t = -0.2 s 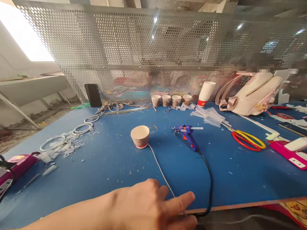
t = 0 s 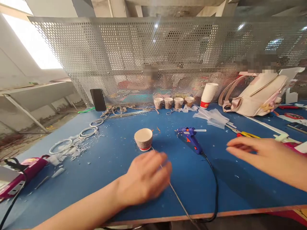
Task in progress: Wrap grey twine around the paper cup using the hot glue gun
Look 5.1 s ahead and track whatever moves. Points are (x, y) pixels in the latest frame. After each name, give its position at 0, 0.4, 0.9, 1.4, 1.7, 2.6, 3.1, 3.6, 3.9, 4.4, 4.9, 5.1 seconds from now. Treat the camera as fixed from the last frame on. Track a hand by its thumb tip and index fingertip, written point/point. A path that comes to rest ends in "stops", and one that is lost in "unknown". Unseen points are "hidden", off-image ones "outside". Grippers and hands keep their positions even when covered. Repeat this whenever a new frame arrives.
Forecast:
twine-wrapped paper cup with red band: (143, 139) (144, 136) (153, 138) (158, 140) (158, 140) (158, 141) (158, 142) stops
blue hot glue gun: (190, 135) (191, 132) (198, 127) (197, 140) (195, 144) (191, 154) (192, 153) (194, 150) (195, 147) (195, 145) (195, 148) (195, 141)
length of grey twine: (175, 193) (175, 193) (178, 174) (178, 164) (178, 166) (177, 169) stops
left hand: (166, 172)/(171, 173) (150, 144)/(153, 138) (151, 142)/(151, 142) (156, 142)/(157, 142) (158, 147)/(158, 143) (156, 149)/(158, 145) stops
right hand: (220, 150)/(222, 148) (184, 142)/(186, 141) (185, 138)/(181, 140) (183, 154)/(185, 159) (181, 155)/(184, 162) (182, 162)/(184, 166) (182, 160)/(186, 165) (183, 156)/(190, 164) (184, 154)/(189, 164) (186, 152)/(188, 161) (187, 155)/(195, 165) (187, 148)/(197, 158)

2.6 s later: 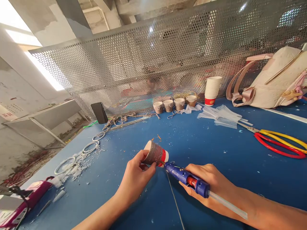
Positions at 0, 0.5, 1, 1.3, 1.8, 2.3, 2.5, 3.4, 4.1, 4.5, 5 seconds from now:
twine-wrapped paper cup with red band: (156, 154) (157, 155) (156, 156) (156, 156) (157, 157) (157, 157) (157, 157) (157, 155) (160, 163) (161, 169) (163, 173)
blue hot glue gun: (189, 179) (191, 175) (193, 171) (194, 167) (195, 163) (195, 167) (196, 157) (195, 145) stops
length of grey twine: (174, 197) (175, 198) (173, 200) (173, 200) (173, 200) (173, 201) (172, 201) (171, 209) (200, 225) outside (199, 224)
left hand: (154, 164)/(157, 158) (154, 165)/(157, 158) (153, 166)/(156, 160) (154, 166)/(156, 160) (154, 166)/(156, 160) (154, 167)/(155, 161) (155, 166)/(155, 160) (156, 165)/(157, 159) (161, 172)/(165, 166) (165, 177)/(169, 170) (165, 176)/(169, 170)
right hand: (185, 180)/(189, 185) (186, 178)/(191, 183) (185, 174)/(195, 183) (186, 171)/(193, 183) (188, 168)/(192, 180) (189, 173)/(200, 186) (188, 163)/(203, 176) (205, 175)/(206, 171) (174, 169)/(169, 173) (172, 173)/(171, 181) (176, 170)/(173, 176)

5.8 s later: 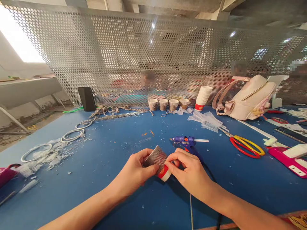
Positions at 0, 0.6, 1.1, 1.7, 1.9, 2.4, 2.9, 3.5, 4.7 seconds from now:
twine-wrapped paper cup with red band: (158, 162) (157, 161) (157, 161) (157, 160) (158, 160) (160, 159) (161, 160) (157, 155) (158, 158)
length of grey twine: (190, 201) (191, 201) (192, 202) (194, 202) (194, 202) (188, 195) (183, 194) (181, 197) (184, 200)
left hand: (161, 166)/(161, 162) (165, 170)/(160, 163) (163, 170)/(158, 165) (161, 170)/(157, 166) (159, 170)/(157, 166) (157, 157)/(158, 166) (155, 164)/(156, 167) (163, 166)/(164, 158) (162, 169)/(161, 166)
right hand: (170, 162)/(168, 166) (170, 164)/(168, 169) (169, 163)/(168, 167) (170, 161)/(169, 166) (170, 159)/(169, 165) (170, 157)/(169, 162) (168, 155)/(172, 161) (170, 158)/(168, 160) (173, 156)/(171, 161)

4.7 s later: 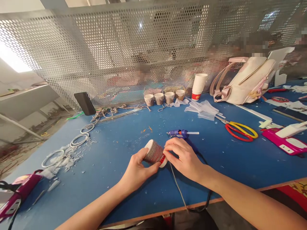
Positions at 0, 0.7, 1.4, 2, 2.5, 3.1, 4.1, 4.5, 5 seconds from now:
twine-wrapped paper cup with red band: (155, 153) (147, 145) (146, 144) (147, 145) (148, 146) (149, 149) (147, 146) (145, 147) (144, 148)
blue hot glue gun: (181, 134) (182, 136) (177, 138) (174, 150) (174, 151) (178, 145) (183, 133) stops
length of grey twine: (177, 185) (169, 180) (166, 178) (166, 179) (166, 179) (167, 180) (165, 181) (166, 181) (178, 182)
left hand: (159, 162)/(159, 160) (151, 154)/(152, 148) (149, 151)/(151, 149) (149, 153)/(150, 151) (150, 152)/(150, 151) (149, 157)/(150, 155) (148, 154)/(147, 153) (146, 154)/(146, 152) (145, 156)/(146, 154)
right hand: (167, 150)/(166, 155) (184, 145)/(190, 145) (173, 148)/(176, 154) (170, 159)/(175, 161) (173, 159)/(177, 161) (174, 153)/(179, 158) (177, 139)/(183, 149) (181, 142)/(187, 141) (156, 163)/(155, 160)

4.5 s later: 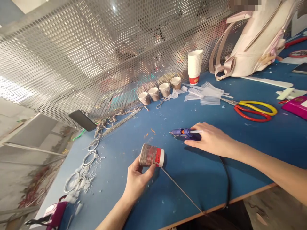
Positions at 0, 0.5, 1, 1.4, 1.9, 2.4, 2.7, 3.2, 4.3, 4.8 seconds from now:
twine-wrapped paper cup with red band: (152, 156) (150, 158) (157, 164) (157, 163) (159, 164) (161, 165) (161, 161) (155, 156) (150, 152) (151, 153)
blue hot glue gun: (186, 134) (186, 134) (186, 134) (186, 134) (186, 134) (186, 134) (186, 134) (186, 133) (181, 159) (181, 165)
length of grey twine: (180, 188) (193, 190) (206, 194) (206, 192) (205, 191) (205, 190) (202, 187) (189, 184) (182, 184) (183, 186)
left hand: (154, 163)/(154, 160) (153, 167)/(154, 164) (161, 170)/(162, 169) (160, 171)/(161, 171) (159, 173)/(161, 171) (153, 164)/(158, 169) (154, 165)/(158, 169) (156, 167)/(156, 162) (154, 162)/(154, 157) (154, 161)/(155, 157)
right hand: (187, 141)/(194, 137) (166, 173)/(165, 169) (167, 161)/(168, 167) (167, 162)/(168, 165) (167, 162)/(168, 164) (168, 160)/(169, 162) (172, 156)/(173, 161) (192, 141)/(201, 140) (177, 166)/(183, 166) (181, 169)/(185, 169)

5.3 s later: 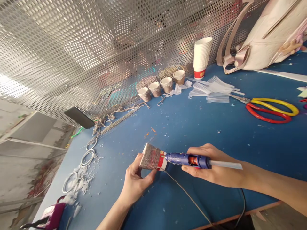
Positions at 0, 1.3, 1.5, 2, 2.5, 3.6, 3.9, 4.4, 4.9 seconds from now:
twine-wrapped paper cup with red band: (153, 158) (154, 158) (154, 159) (153, 159) (154, 160) (158, 166) stops
blue hot glue gun: (189, 160) (188, 173) (190, 159) (189, 136) stops
length of grey twine: (187, 194) (188, 196) (189, 196) (186, 196) (187, 195) (216, 208) (215, 206) (214, 203) (214, 201)
left hand: (155, 169)/(156, 164) (155, 169)/(156, 164) (156, 171)/(157, 167) (155, 170)/(155, 166) (155, 171)/(155, 169) (161, 177)/(162, 173) (161, 177)/(162, 174) (160, 178)/(161, 174) (160, 179)/(160, 176)
right hand: (183, 169)/(193, 172) (186, 178)/(194, 179) (185, 166)/(196, 172) (182, 140)/(187, 141) (192, 179)/(191, 169) (170, 167)/(172, 172) (171, 166)/(172, 171) stops

